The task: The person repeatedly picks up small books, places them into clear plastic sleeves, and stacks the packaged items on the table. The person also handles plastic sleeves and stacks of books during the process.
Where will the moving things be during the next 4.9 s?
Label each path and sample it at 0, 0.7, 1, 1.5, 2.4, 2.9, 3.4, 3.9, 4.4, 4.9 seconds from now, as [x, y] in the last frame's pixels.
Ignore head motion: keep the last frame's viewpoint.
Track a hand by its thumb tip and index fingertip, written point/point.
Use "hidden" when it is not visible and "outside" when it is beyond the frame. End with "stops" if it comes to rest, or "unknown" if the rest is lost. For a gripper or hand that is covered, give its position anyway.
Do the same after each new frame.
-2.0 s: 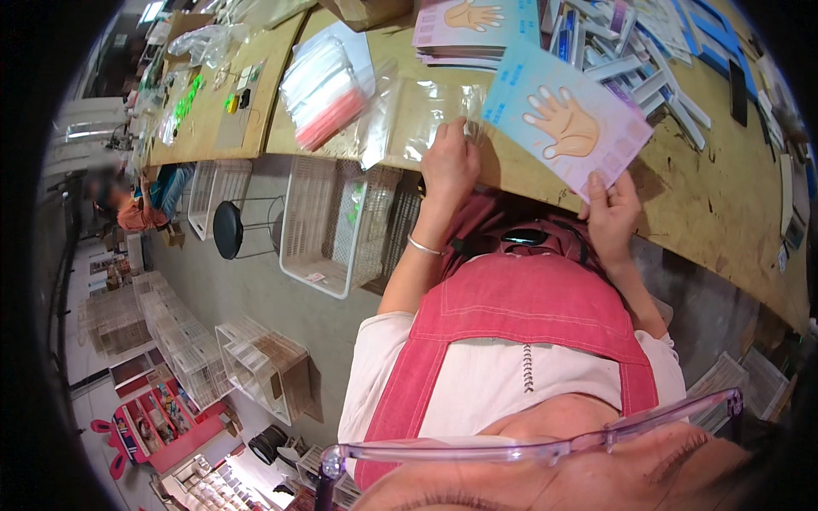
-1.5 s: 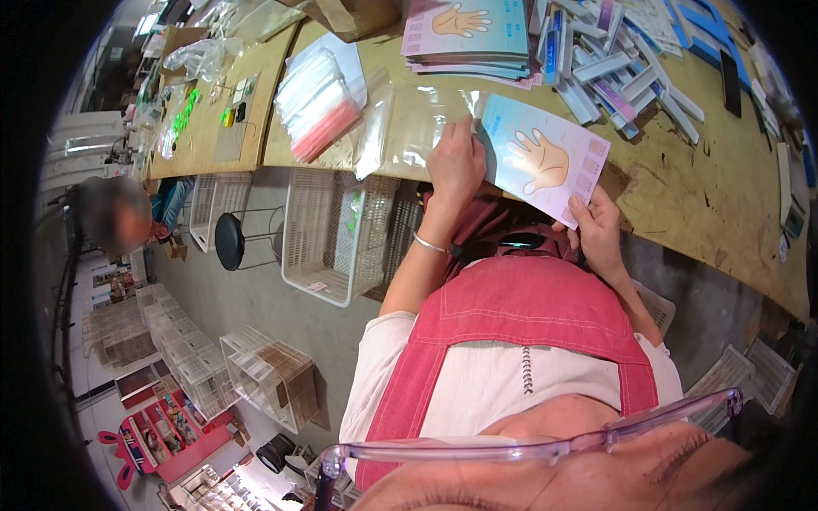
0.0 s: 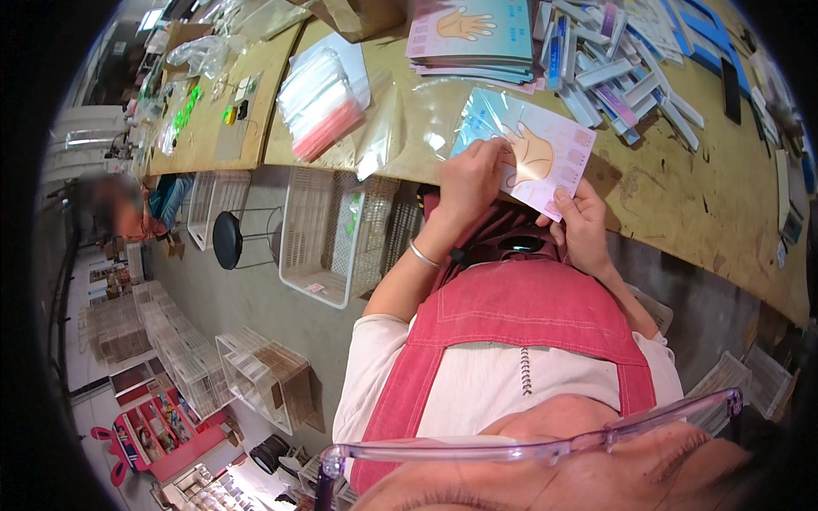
pink and blue booklet with hand picture: [524, 153] [488, 133] [486, 133] [475, 121] [496, 125] [453, 129] [470, 162] [455, 163] [477, 168] [473, 166]
clear plastic sleeve: [470, 134] [490, 132] [487, 132] [477, 120] [496, 123] [452, 126] [468, 155] [453, 157] [476, 165] [474, 164]
left hand: [501, 155]/[504, 145] [529, 177]/[531, 171] [510, 173]/[510, 169] [489, 154]/[489, 148] [458, 111]/[463, 90] [431, 87]/[435, 69] [401, 115]/[407, 103] [391, 107]/[396, 102] [437, 109]/[440, 103] [403, 111]/[411, 118]
right hand: [559, 189]/[548, 179] [526, 186]/[514, 193] [564, 129]/[570, 121] [567, 70]/[562, 59] [512, 137]/[523, 88] [492, 106]/[486, 99] [508, 95]/[514, 100] [512, 125]/[516, 122] [457, 113]/[463, 105] [534, 172]/[543, 168]

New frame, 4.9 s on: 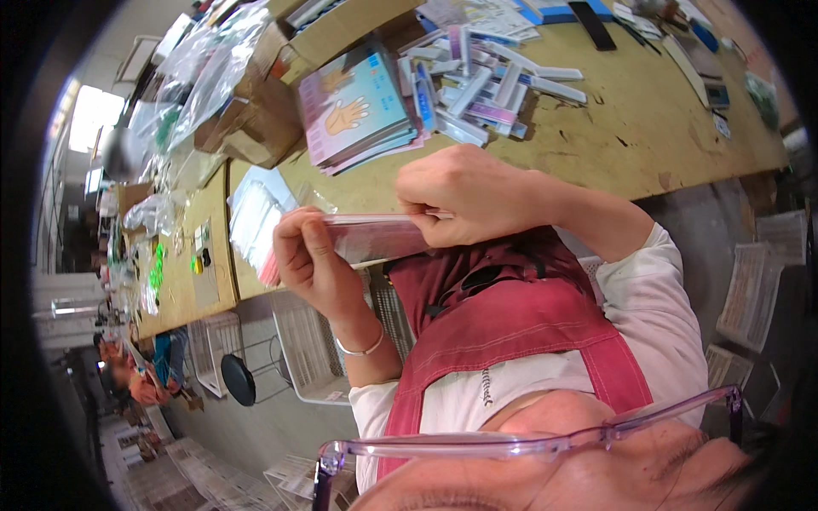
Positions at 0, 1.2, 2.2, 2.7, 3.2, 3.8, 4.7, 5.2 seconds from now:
clear plastic sleeve: [324, 235] [324, 235] [317, 225] [351, 211] [353, 227] [375, 212] [378, 215] [368, 221]
left hand: [307, 219]/[316, 221] [451, 212]/[451, 201] [319, 253]/[298, 251] [274, 238]/[284, 202] [339, 252]/[313, 241] [405, 245]/[396, 234] [412, 230]/[418, 233] [415, 225]/[413, 231]
right hand: [426, 215]/[429, 208] [611, 263]/[613, 257] [439, 249]/[439, 244] [435, 219]/[425, 215] [418, 259]/[394, 239] [410, 242]/[416, 239] [420, 242]/[429, 249] [422, 239]/[421, 239]

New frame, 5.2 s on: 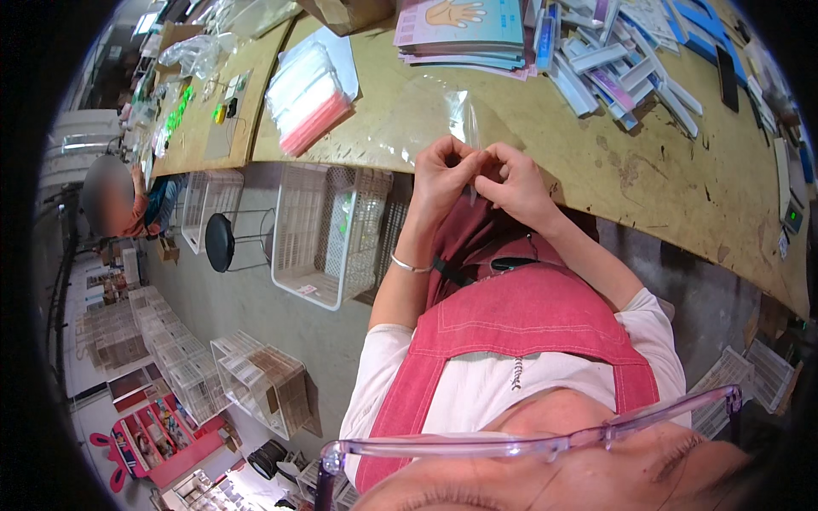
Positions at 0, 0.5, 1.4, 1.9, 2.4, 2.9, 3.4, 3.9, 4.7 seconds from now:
clear plastic sleeve: [432, 126] [436, 136] [438, 138] [458, 139] [470, 155] [232, 87] [304, 103] stops
pink and blue booklet with hand picture: [458, 15] [458, 15] [458, 15] [458, 15] [458, 15] [458, 15] [457, 14] [499, 21] [497, 142]
left hand: [480, 153]/[473, 159] [481, 159]/[480, 162] [481, 154]/[473, 149] [488, 171]/[483, 162] [441, 190]/[445, 179] [201, 119]/[197, 113] [313, 138]/[292, 124] [485, 149]/[459, 93] [448, 155]/[437, 140]
right hand: [480, 172]/[479, 171] [480, 167]/[484, 171] [483, 164]/[487, 173] [507, 160]/[504, 148] [521, 152]/[516, 138] [477, 40]/[473, 13] [481, 34]/[488, 28] [570, 68]/[571, 69] [547, 143]/[555, 112]

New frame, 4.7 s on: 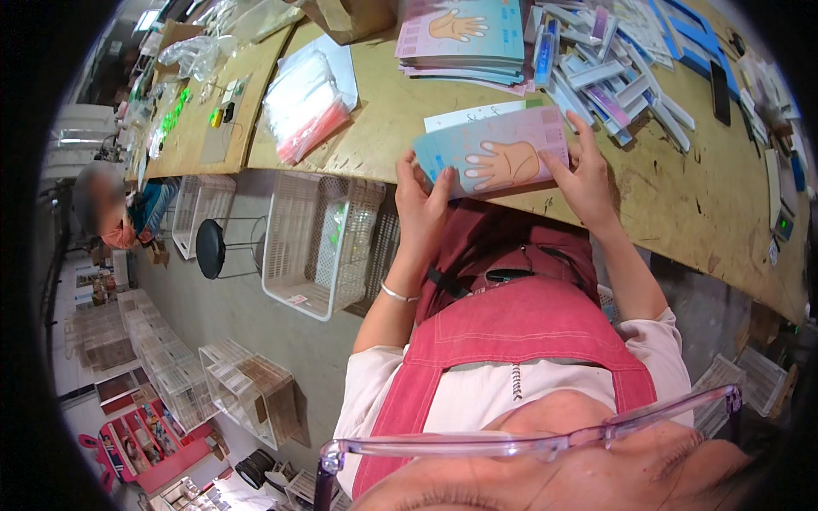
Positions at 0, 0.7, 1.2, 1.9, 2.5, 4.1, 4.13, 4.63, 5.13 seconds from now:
pink and blue booklet with hand picture: [495, 156] [489, 145] [488, 143] [488, 142] [495, 141] [404, 132] [397, 131] stops
left hand: [447, 168]/[436, 152] [512, 165]/[491, 130] [509, 161]/[491, 126] [508, 159]/[490, 126] [507, 163]/[491, 125] [409, 180]/[394, 150] [406, 176]/[390, 147] [421, 168]/[400, 136] [421, 166]/[399, 135]
right hand: [544, 158]/[552, 127] [532, 134]/[535, 118] [532, 133]/[534, 116] [531, 131]/[535, 115] [510, 209]/[518, 171] [500, 113]/[498, 67] [496, 100]/[493, 55] [484, 57]/[485, 36] [474, 51]/[484, 38]

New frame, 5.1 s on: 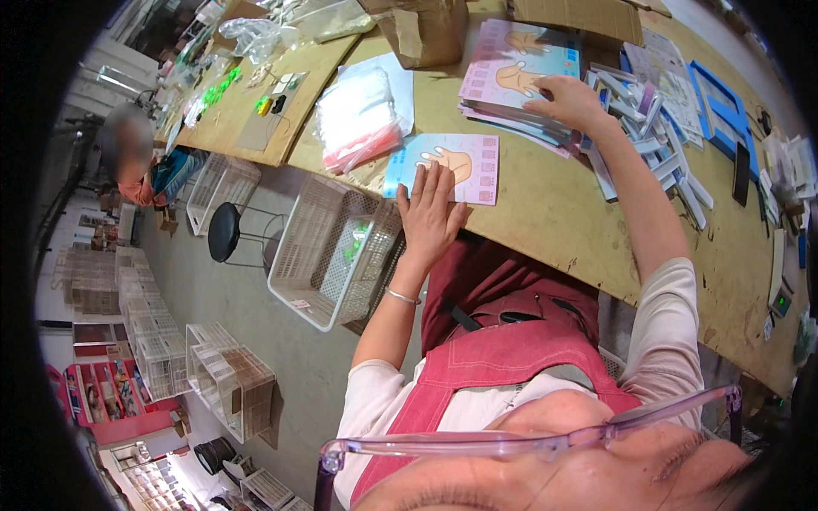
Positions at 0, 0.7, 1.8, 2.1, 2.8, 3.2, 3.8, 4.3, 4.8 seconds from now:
pink and blue booklet with hand picture: [519, 79] [519, 83] [532, 210] [524, 198] [520, 199] [521, 199] [520, 201] [522, 195] [532, 200]
left hand: [461, 204]/[446, 170] [465, 204]/[448, 169] [495, 229]/[471, 191] [532, 235]/[529, 201] [536, 236]/[524, 196] [537, 233]/[526, 194] [535, 232]/[526, 196] [525, 224]/[526, 196] [524, 223]/[526, 195]
right hand: [531, 106]/[541, 94] [509, 81]/[520, 80] [577, 206]/[583, 187] [561, 183]/[572, 157] [557, 184]/[561, 169] [556, 183]/[561, 168] [558, 183]/[563, 167] [555, 197]/[560, 186] [534, 272]/[541, 238]

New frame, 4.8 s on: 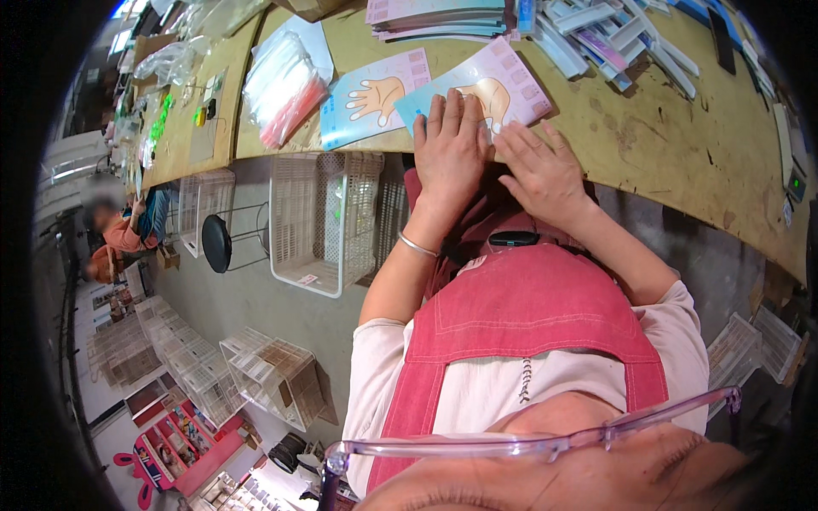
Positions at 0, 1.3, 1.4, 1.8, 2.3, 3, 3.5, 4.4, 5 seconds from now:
pink and blue booklet with hand picture: [476, 101] [455, 101] [429, 94] [388, 83] [383, 86] stops
pink and blue booklet with hand picture: outside outside outside outside outside outside [481, 130] [486, 110] [486, 108]
left hand: [480, 129]/[471, 98] [416, 156]/[429, 170] [391, 150]/[405, 166] [354, 128]/[353, 141] [428, 102]/[401, 78] [436, 107]/[392, 76] [482, 191]/[485, 167] [503, 142]/[487, 104] [508, 135]/[486, 98]
right hand: [507, 179]/[502, 140] [635, 97]/[576, 82] [632, 93]/[571, 79] [538, 69]/[528, 46] [453, 16]/outside outside [576, 177]/[583, 150] [536, 106]/[534, 85] [535, 100]/[536, 83]

